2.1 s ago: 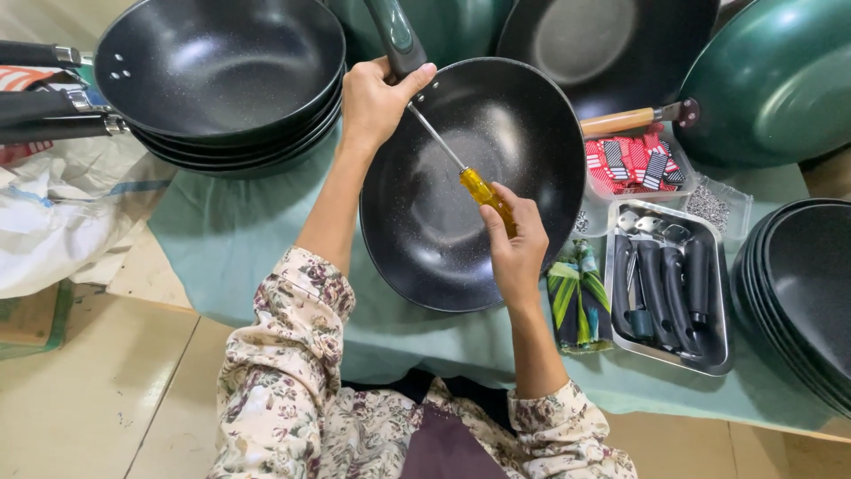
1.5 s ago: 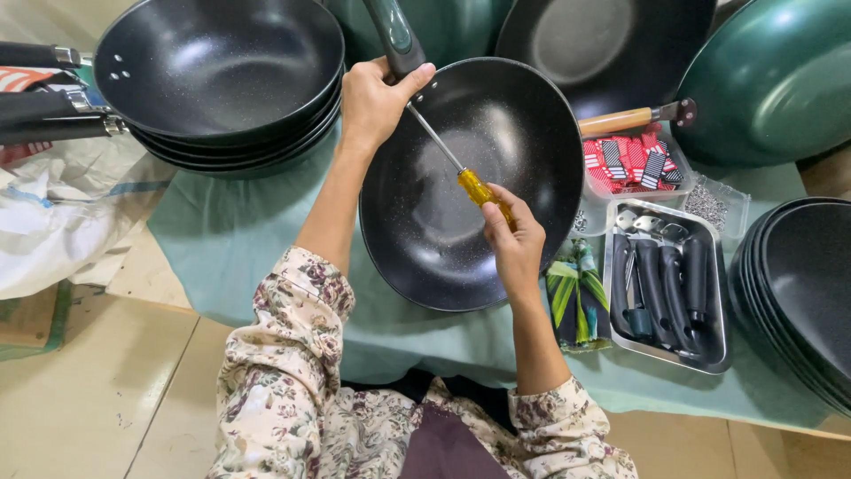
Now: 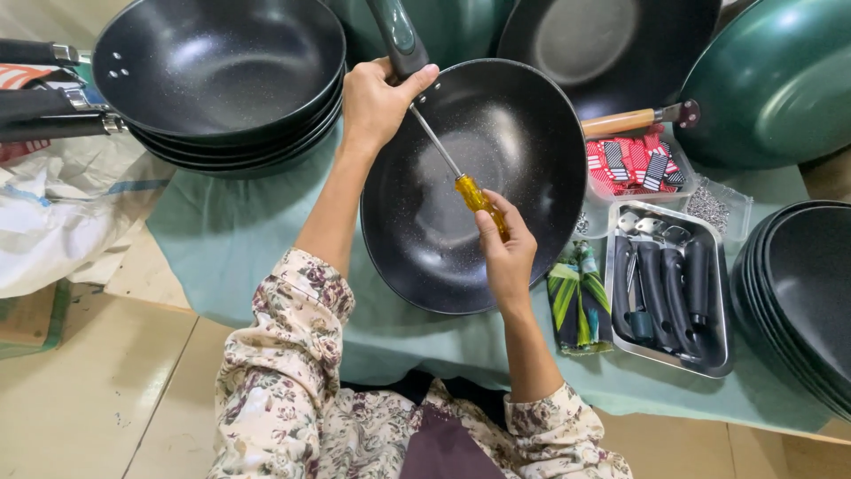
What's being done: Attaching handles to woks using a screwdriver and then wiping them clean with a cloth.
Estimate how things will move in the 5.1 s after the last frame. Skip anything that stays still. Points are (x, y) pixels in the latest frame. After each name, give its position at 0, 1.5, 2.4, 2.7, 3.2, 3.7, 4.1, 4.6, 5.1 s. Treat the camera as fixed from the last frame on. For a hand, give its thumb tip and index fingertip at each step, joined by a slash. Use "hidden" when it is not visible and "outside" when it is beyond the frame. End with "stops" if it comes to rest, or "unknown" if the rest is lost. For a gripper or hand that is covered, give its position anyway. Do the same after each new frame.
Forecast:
black wok with green exterior and dark green handle: (472, 186) (477, 184) (471, 196) (477, 201) (467, 210) (462, 184) (468, 178) (482, 166) (493, 164)
yellow-handled screwdriver: (463, 181) (585, 289) (547, 289) stops
left hand: (436, 69)/(422, 77) (437, 71)/(422, 83) (407, 95)/(398, 108) (376, 140)/(374, 145) (351, 190)/(352, 191) (381, 253)/(371, 238) (380, 243)/(375, 229) (373, 174)/(373, 164) (389, 140)/(365, 144)
right hand: (482, 213)/(483, 194) (574, 329)/(583, 312) (566, 227)/(603, 208) (578, 200)/(593, 187) (578, 187)/(582, 175) (582, 142)/(582, 132) (590, 143)/(592, 132) (594, 161)/(598, 154) (619, 208)/(632, 191)

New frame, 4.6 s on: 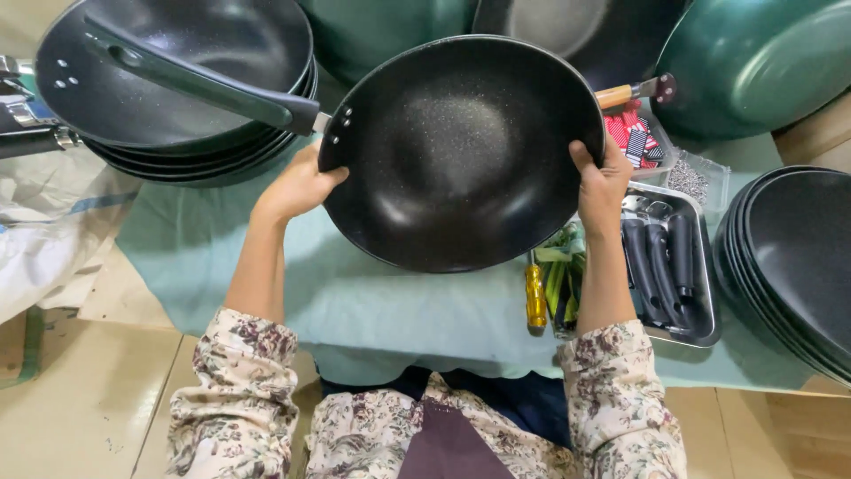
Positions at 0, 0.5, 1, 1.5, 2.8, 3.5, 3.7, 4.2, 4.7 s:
black wok with green exterior and dark green handle: (461, 154) (473, 152) (465, 198) (437, 248) (404, 161) (392, 220) (387, 210) (368, 212) (367, 222)
left hand: (350, 170)/(349, 159) (364, 134)/(339, 140) (308, 166)/(316, 160) (345, 227)/(353, 206) (411, 235)/(407, 199) (502, 237)/(486, 200) (494, 229)/(479, 200) (476, 245)/(460, 223) (538, 201)/(514, 211)
right hand: (572, 142)/(576, 135) (600, 188)/(612, 170) (586, 267)/(596, 251) (543, 284)/(561, 275) (491, 252)/(503, 210) (479, 240)/(456, 238) (473, 241)/(452, 240) (468, 251)/(448, 252) (559, 242)/(538, 233)

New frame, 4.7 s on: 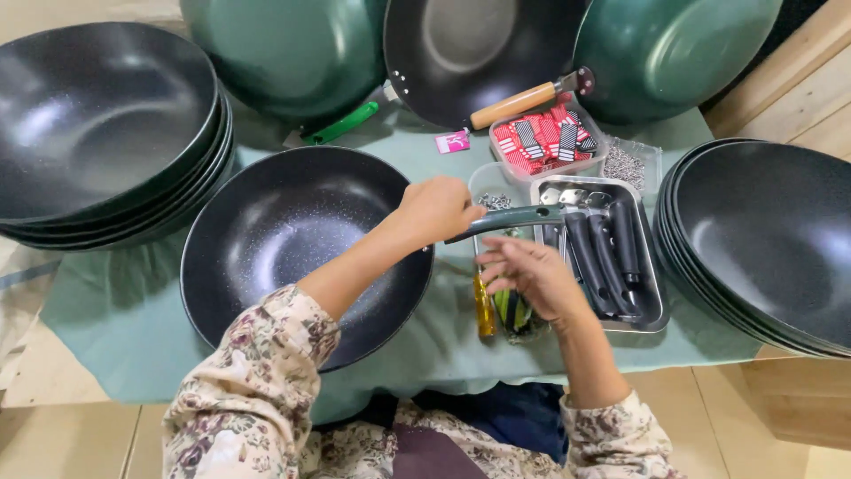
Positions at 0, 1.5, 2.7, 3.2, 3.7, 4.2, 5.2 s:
striped paper tag with white back: hidden (557, 124) (437, 258) (458, 355) (510, 343) (508, 333) (501, 336)
small metal ball chain: hidden hidden (573, 182) (537, 263) (584, 269) (652, 126) hidden
left hand: (479, 208)/(458, 221) (555, 122)/(551, 136) (451, 261)/(444, 258) (464, 361)/(464, 348) (514, 348)/(509, 343) (512, 338)/(518, 327) (504, 338)/(509, 329)
right hand: (503, 246)/(484, 239) (590, 136)/(583, 147) (587, 157)/(588, 157) (551, 254)/(544, 253) (592, 254)/(587, 247) (662, 128)/(657, 122) (639, 177)/(644, 175)

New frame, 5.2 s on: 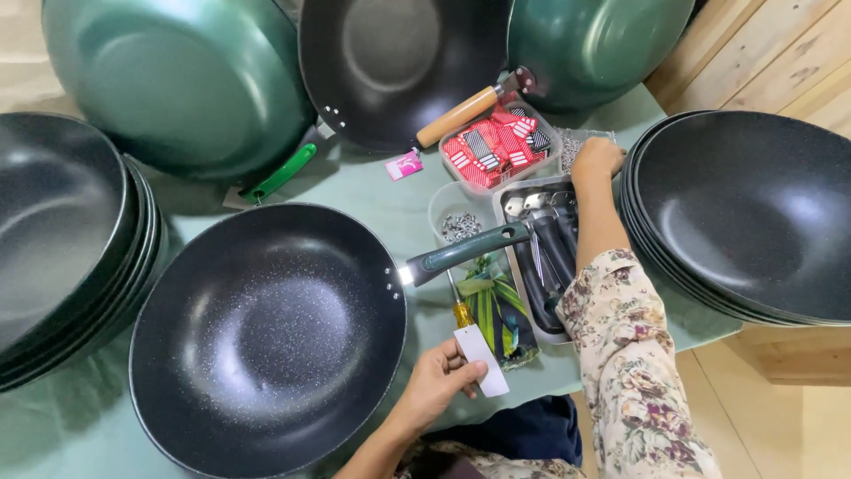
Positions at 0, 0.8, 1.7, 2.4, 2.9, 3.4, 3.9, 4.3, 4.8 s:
striped paper tag with white back: (481, 361) (453, 344) (454, 352) (527, 261) (540, 145) (522, 154) (517, 150) (506, 172) (462, 326)
small metal ball chain: hidden (509, 263) (498, 354) (561, 196) (564, 168) (567, 146) (569, 128) (557, 179) (530, 299)
left hand: (484, 364)/(488, 351) (453, 348)/(455, 349) (450, 353)/(460, 344) (527, 262)/(526, 266) (540, 148)/(537, 155) (524, 157)/(521, 161) (516, 152)/(515, 158) (505, 177)/(509, 181) (464, 330)/(465, 329)
right hand: (590, 155)/(594, 152) (519, 245)/(510, 247) (502, 340)/(494, 339) (575, 189)/(574, 180) (583, 142)/(580, 142) (573, 164)/(577, 157) (575, 125)/(582, 130) (575, 153)/(570, 157) (544, 286)/(537, 291)

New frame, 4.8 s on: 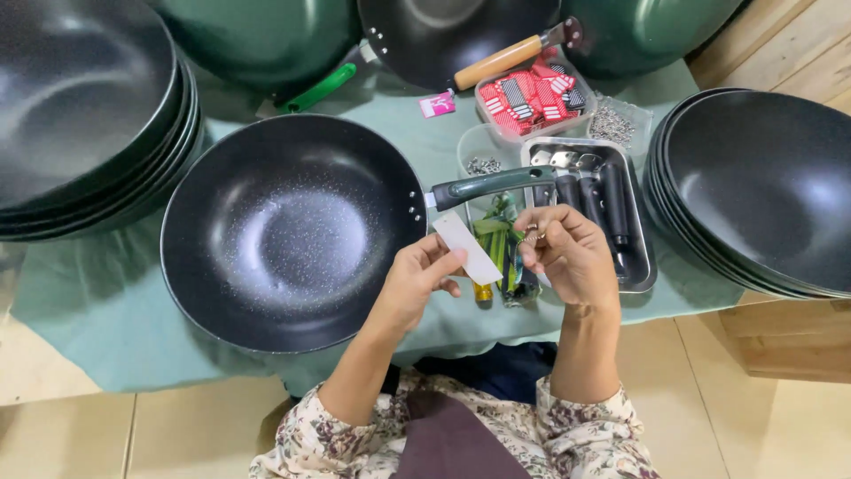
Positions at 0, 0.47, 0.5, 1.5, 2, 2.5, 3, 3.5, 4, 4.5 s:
striped paper tag with white back: (467, 249) (452, 298) (453, 301) (447, 361) (437, 324) (452, 325) (460, 328) (462, 323) (474, 310) (488, 280)
small metal ball chain: (533, 236) (498, 296) (497, 298) (463, 324) (467, 318) (471, 312) (457, 300) (459, 299) (475, 297) (491, 268)
left hand: (468, 251)/(468, 253) (454, 298)/(457, 295) (454, 302)/(458, 299) (447, 360)/(459, 351) (437, 330)/(443, 327) (449, 328)/(452, 314) (454, 333)/(452, 295) (445, 322)/(457, 296) (471, 301)/(472, 294) (484, 266)/(483, 263)
right hand: (548, 224)/(541, 229) (523, 284)/(514, 289) (521, 286)/(512, 291) (468, 312)/(453, 307) (452, 310)/(452, 301) (474, 311)/(472, 305) (459, 302)/(460, 297) (463, 300)/(465, 294) (477, 294)/(478, 289) (501, 270)/(500, 262)

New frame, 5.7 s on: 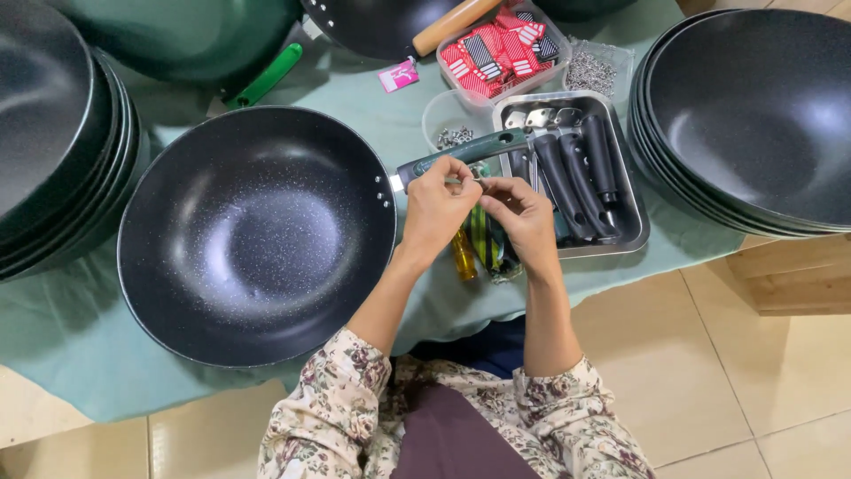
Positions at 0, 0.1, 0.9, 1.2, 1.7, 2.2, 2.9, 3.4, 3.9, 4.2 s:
striped paper tag with white back: (479, 180) (481, 178) (484, 188) (493, 198) (498, 208) (492, 196) (504, 175) hidden hidden hidden
small metal ball chain: (477, 185) (477, 185) (477, 190) (503, 183) (509, 181) (506, 170) (512, 159) hidden hidden hidden
left hand: (467, 186)/(468, 187) (465, 185)/(467, 188) (468, 189)/(477, 187) (483, 203)/(484, 202) (493, 213)/(491, 216) (493, 188)/(488, 187) (500, 171)/(493, 170) (503, 174)/(495, 174) (512, 186)/(503, 181) (508, 189)/(502, 184)
right hand: (480, 198)/(481, 187) (482, 194)/(480, 188) (485, 193)/(482, 191) (515, 168)/(517, 158) (523, 164)/(528, 155) (512, 161)/(537, 151) (507, 157)/(550, 132) (513, 156)/(518, 132) (505, 164)/(511, 158) (504, 163)/(513, 154)

